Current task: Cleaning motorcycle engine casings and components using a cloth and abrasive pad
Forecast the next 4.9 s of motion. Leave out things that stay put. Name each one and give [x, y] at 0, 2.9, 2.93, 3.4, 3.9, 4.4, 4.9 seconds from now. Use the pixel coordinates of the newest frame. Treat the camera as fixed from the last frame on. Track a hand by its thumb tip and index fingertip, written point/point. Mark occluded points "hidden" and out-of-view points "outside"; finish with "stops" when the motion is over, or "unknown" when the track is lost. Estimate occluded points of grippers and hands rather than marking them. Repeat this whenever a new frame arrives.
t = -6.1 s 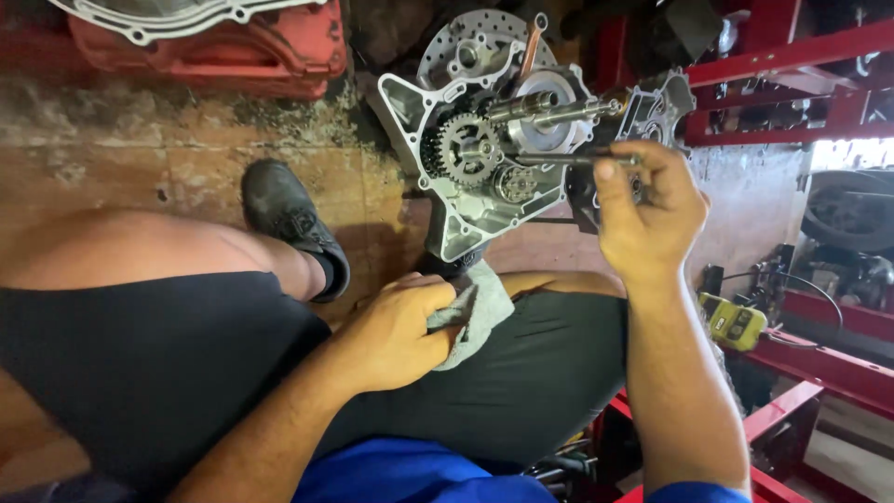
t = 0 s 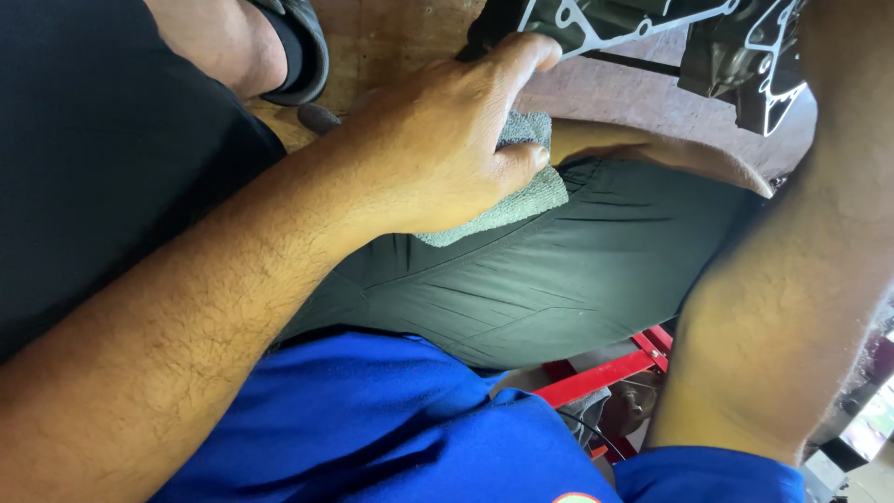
grey cleaning cloth: [514, 189] [572, 204] [571, 204] [617, 199] [705, 120] [717, 114] [729, 111]
left hand: [536, 148]/[548, 62] [596, 157]/[595, 1] [595, 157]/[594, 1] [690, 107]/outside [740, 10]/outside [768, 3]/outside outside

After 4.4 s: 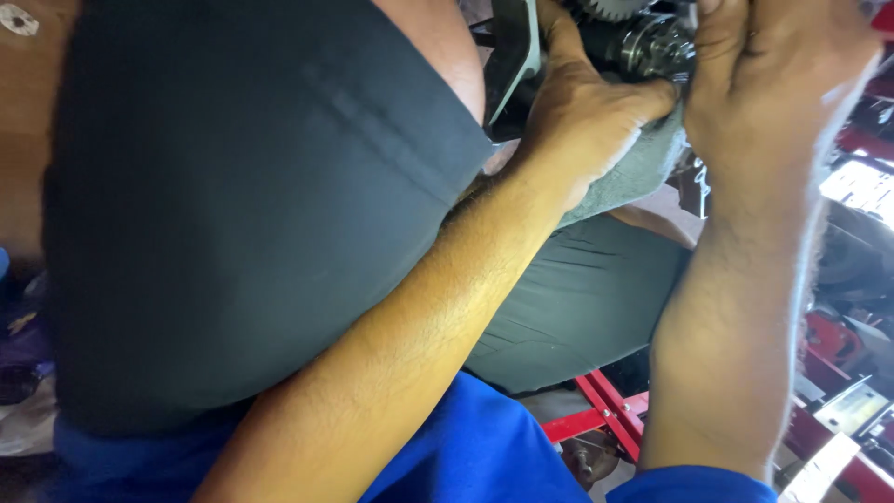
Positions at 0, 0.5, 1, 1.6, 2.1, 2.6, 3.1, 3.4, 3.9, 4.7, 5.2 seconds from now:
grey cleaning cloth: [640, 170] [645, 166] [641, 161] [668, 145] [664, 141] [668, 142] [669, 146] [668, 129] [636, 234] [584, 401] [508, 233]
thin steel shaft: outside outside outside outside outside [676, 3] [672, 12] [669, 17] hidden hidden outside
left hand: [671, 90]/outside [686, 84]/outside [679, 73]/outside [695, 52]/outside [692, 44]/outside [686, 48]/outside [689, 55]/[561, 5] [672, 55]/[545, 1] [687, 104]/[541, 16] [607, 373]/[661, 359] [502, 238]/[462, 238]
right hand: outside outside/[737, 8] outside outside/[739, 3] outside outside/[716, 3] outside/[699, 62] outside/[679, 42] outside/[682, 32] [504, 396]/[490, 390] [499, 289]/[500, 240]

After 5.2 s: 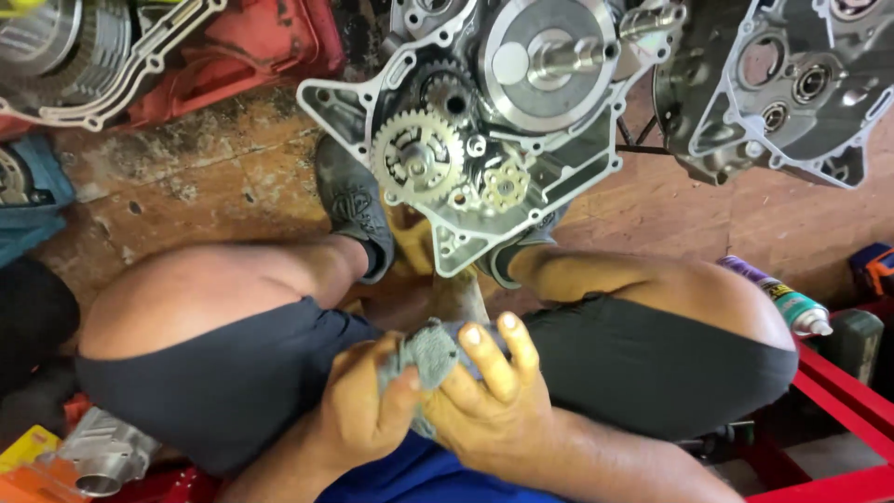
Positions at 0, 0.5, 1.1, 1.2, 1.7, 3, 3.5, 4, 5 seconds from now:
grey cleaning cloth: [430, 361] [455, 402] [409, 400] [410, 441] hidden [476, 382] [528, 437] outside hidden
left hand: [411, 373]/[414, 366] [459, 412]/[454, 414] [379, 463]/[423, 403] [407, 448]/[431, 405] [562, 379]/[506, 358] [478, 437]/[426, 418] unknown
right hand: [422, 407]/[405, 377] [445, 420]/[477, 385] [419, 435]/[409, 409] [444, 467]/[416, 412] [441, 384]/[450, 385] [469, 427]/[437, 403] [458, 349]/[446, 346] unknown

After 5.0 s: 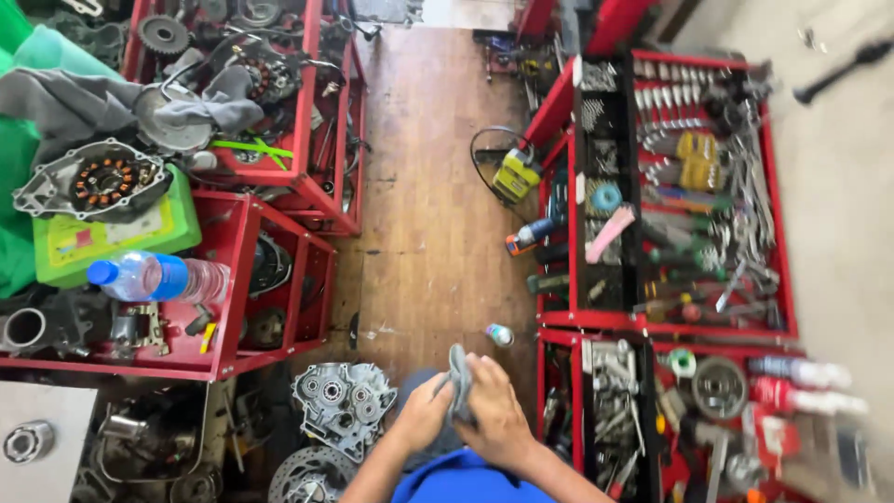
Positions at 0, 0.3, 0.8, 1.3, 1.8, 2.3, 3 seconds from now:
grey cleaning cloth: [457, 384] [437, 269] [314, 125] [316, 149] [372, 209] [343, 211] [384, 259]
left hand: [454, 382]/[465, 384] [435, 279]/[419, 288] [312, 129]/[299, 129] [315, 147]/[301, 165] [367, 205]/[369, 226] [336, 208]/[333, 225] [374, 256]/[385, 276]
right hand: [456, 418]/[464, 372] [436, 274]/[447, 217] [459, 89]/[484, 51] outside [395, 7]/[388, 1] [426, 30]/[424, 25] [406, 30]/[402, 29]

